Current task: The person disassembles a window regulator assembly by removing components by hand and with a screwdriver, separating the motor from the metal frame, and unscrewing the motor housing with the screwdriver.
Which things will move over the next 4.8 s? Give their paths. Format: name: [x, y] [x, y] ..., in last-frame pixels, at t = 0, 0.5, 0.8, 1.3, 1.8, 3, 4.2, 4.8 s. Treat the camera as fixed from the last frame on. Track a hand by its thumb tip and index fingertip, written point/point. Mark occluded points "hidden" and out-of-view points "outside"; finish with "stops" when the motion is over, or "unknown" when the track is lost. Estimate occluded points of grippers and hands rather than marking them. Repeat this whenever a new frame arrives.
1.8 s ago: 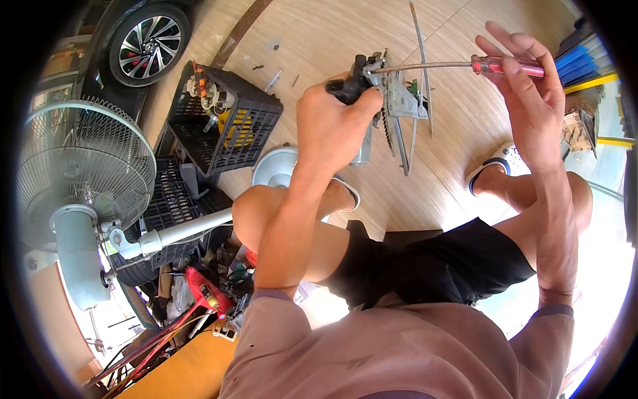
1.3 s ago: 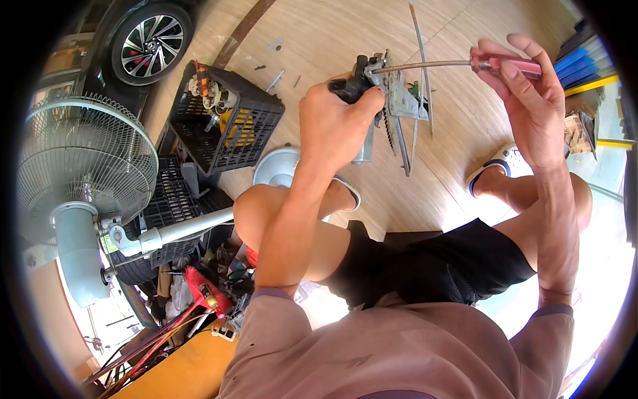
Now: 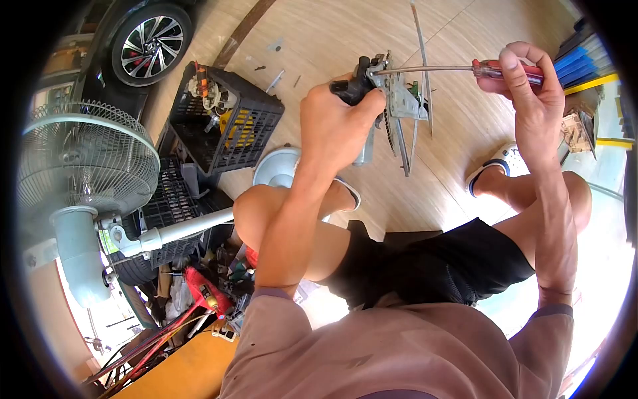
left hand: [377, 93]/[365, 111] [378, 92]/[366, 110] [378, 91]/[366, 111] [376, 92]/[364, 110] [375, 92]/[363, 110] [372, 97]/[363, 110] [367, 89]/[366, 88] [367, 88]/[367, 88]
right hand: [506, 62]/[501, 40] [516, 56]/[506, 34] [510, 60]/[502, 37] [513, 60]/[504, 31] [514, 62]/[502, 37] [499, 73]/[498, 65] [501, 62]/[502, 59] [501, 63]/[501, 59]

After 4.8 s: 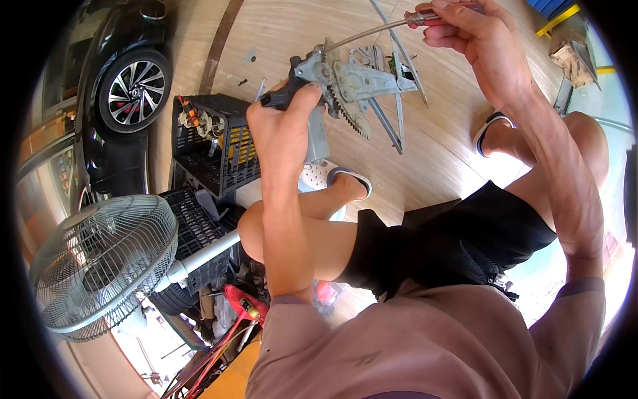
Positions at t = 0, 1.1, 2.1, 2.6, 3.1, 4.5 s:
metal window regulator assembly with motor: [351, 83] [349, 84] [346, 84] [343, 85] [339, 87] [339, 89]
left hand: [313, 85]/[317, 83] [315, 85]/[318, 82] [318, 86]/[319, 92] [318, 88]/[317, 104] [316, 89]/[316, 105] [318, 90]/[316, 109]
right hand: [446, 5]/[446, 0] outside outside outside outside outside

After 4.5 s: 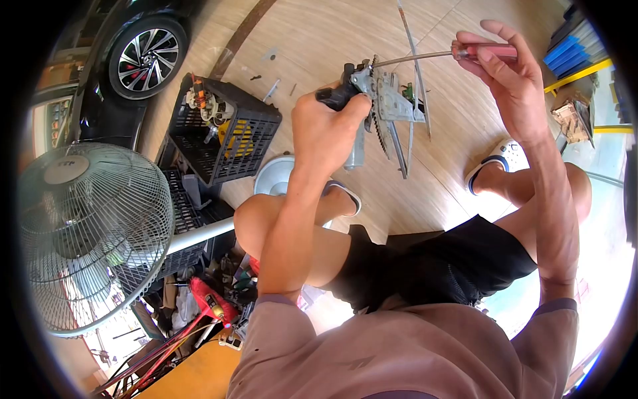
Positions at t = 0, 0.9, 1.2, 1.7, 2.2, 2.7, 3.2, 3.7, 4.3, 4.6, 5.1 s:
left hand: [363, 98]/[355, 115] [363, 98]/[353, 116] [363, 98]/[353, 116] [365, 100]/[354, 117] [363, 100]/[355, 115] [363, 100]/[361, 107] [366, 98]/[365, 101] [366, 97]/[366, 98] [368, 96]/[366, 98] [367, 97]/[364, 99] [366, 98]/[362, 104]
right hand: [487, 40]/[477, 22] [484, 44]/[478, 31] [486, 45]/[477, 32] [484, 43]/[480, 31] [486, 26]/[477, 20] [486, 29]/[486, 26] [478, 45]/[480, 29] [478, 43]/[481, 34] [482, 36]/[482, 24] [473, 30]/[479, 25] [477, 46]/[482, 27]

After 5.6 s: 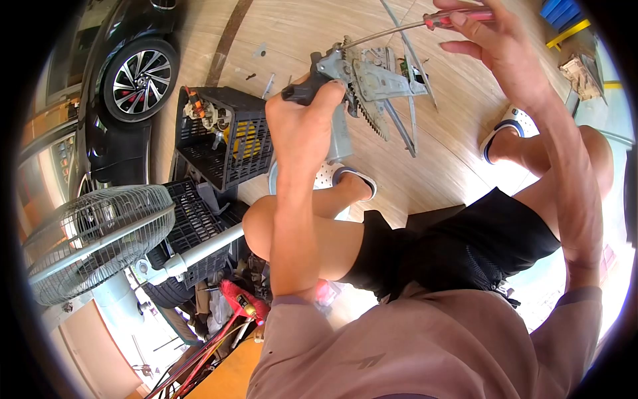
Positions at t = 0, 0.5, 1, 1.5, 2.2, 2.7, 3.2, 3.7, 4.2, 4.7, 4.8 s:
red-handled screwdriver: [426, 21] [432, 16] [433, 19] [438, 51] [424, 61] [419, 59] [419, 60] [417, 59] [417, 56] [413, 51] [413, 52]
left hand: [336, 83]/[338, 86] [343, 84]/[342, 90] [342, 85]/[342, 93] [330, 80]/[327, 78] [316, 77]/[316, 79] [317, 77]/[317, 79] [318, 78]/[318, 76] [318, 74]/[315, 76] [317, 76]/[315, 78] stops
right hand: [454, 4]/outside outside [460, 11]/[466, 11] [467, 30]/[460, 27] [451, 49]/[454, 49] [445, 43]/[450, 38] [447, 46]/[451, 40] [440, 40]/[442, 38] [459, 48]/[445, 22] [439, 32]/[436, 15] [441, 36]/[436, 18]

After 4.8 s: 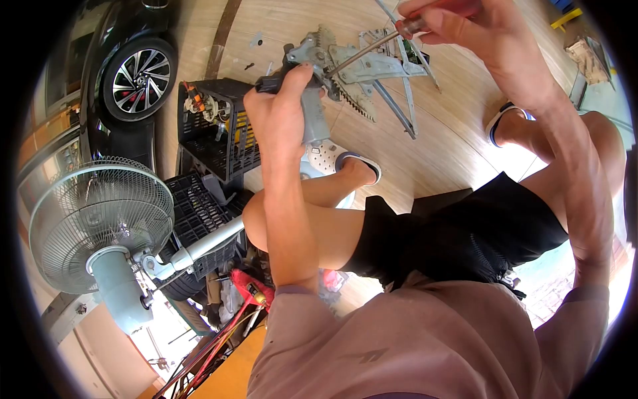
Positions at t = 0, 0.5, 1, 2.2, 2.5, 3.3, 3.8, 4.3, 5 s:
red-handled screwdriver: [400, 30] [401, 32] [399, 31] [399, 33] [399, 33] [398, 35] [400, 33] [399, 30] [403, 43]
metal window regulator assembly with motor: [347, 68] [347, 71] [345, 71] [345, 71] [343, 71] [342, 72] [341, 72] [348, 65] [334, 72]
left hand: [306, 64]/[308, 65] [306, 64]/[307, 64] [305, 65]/[305, 65] [307, 66]/[306, 67] [307, 66]/[307, 67] [305, 66]/[306, 66] [307, 68]/[306, 66] [301, 73]/[301, 75] [300, 76]/[304, 93]
right hand: [429, 11]/outside [422, 7]/outside outside [431, 15]/outside [431, 14]/outside [427, 22]/outside [427, 13]/outside [433, 25]/outside [428, 35]/[421, 9]

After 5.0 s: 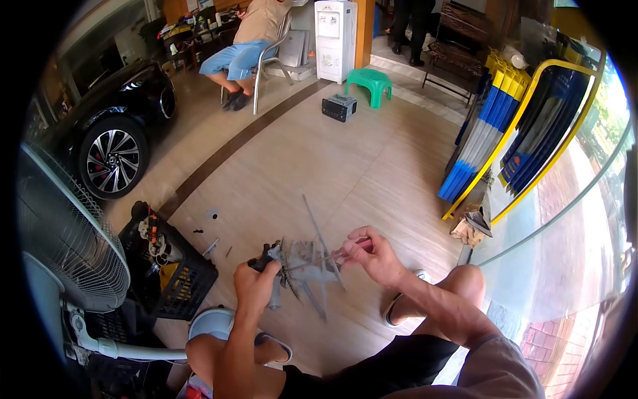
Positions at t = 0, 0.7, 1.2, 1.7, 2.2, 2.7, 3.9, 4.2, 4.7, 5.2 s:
red-handled screwdriver: [333, 256] [334, 255] [333, 257] [334, 256] [337, 246] [335, 241] [338, 242] [337, 242] [342, 241] [345, 243]
metal window regulator assembly with motor: [293, 266] [292, 270] [294, 270] [293, 269] [298, 269] [304, 271] [305, 274] stops
left hand: [275, 263]/[272, 273] [276, 262]/[272, 275] [276, 261]/[271, 273] [276, 265]/[272, 275] [280, 265]/[278, 271] [288, 268]/[287, 272] [290, 269]/[288, 276] [289, 269]/[287, 276] [292, 272]/[290, 278] [293, 273]/[291, 279]
right hand: [347, 253]/[346, 238] [349, 248]/[350, 246] [350, 252]/[348, 244] [348, 249]/[351, 246] [355, 229]/[352, 233] [357, 232]/[351, 226] [359, 234]/[354, 227] [360, 232]/[352, 227] [357, 229]/[353, 223] [359, 235]/[360, 231]

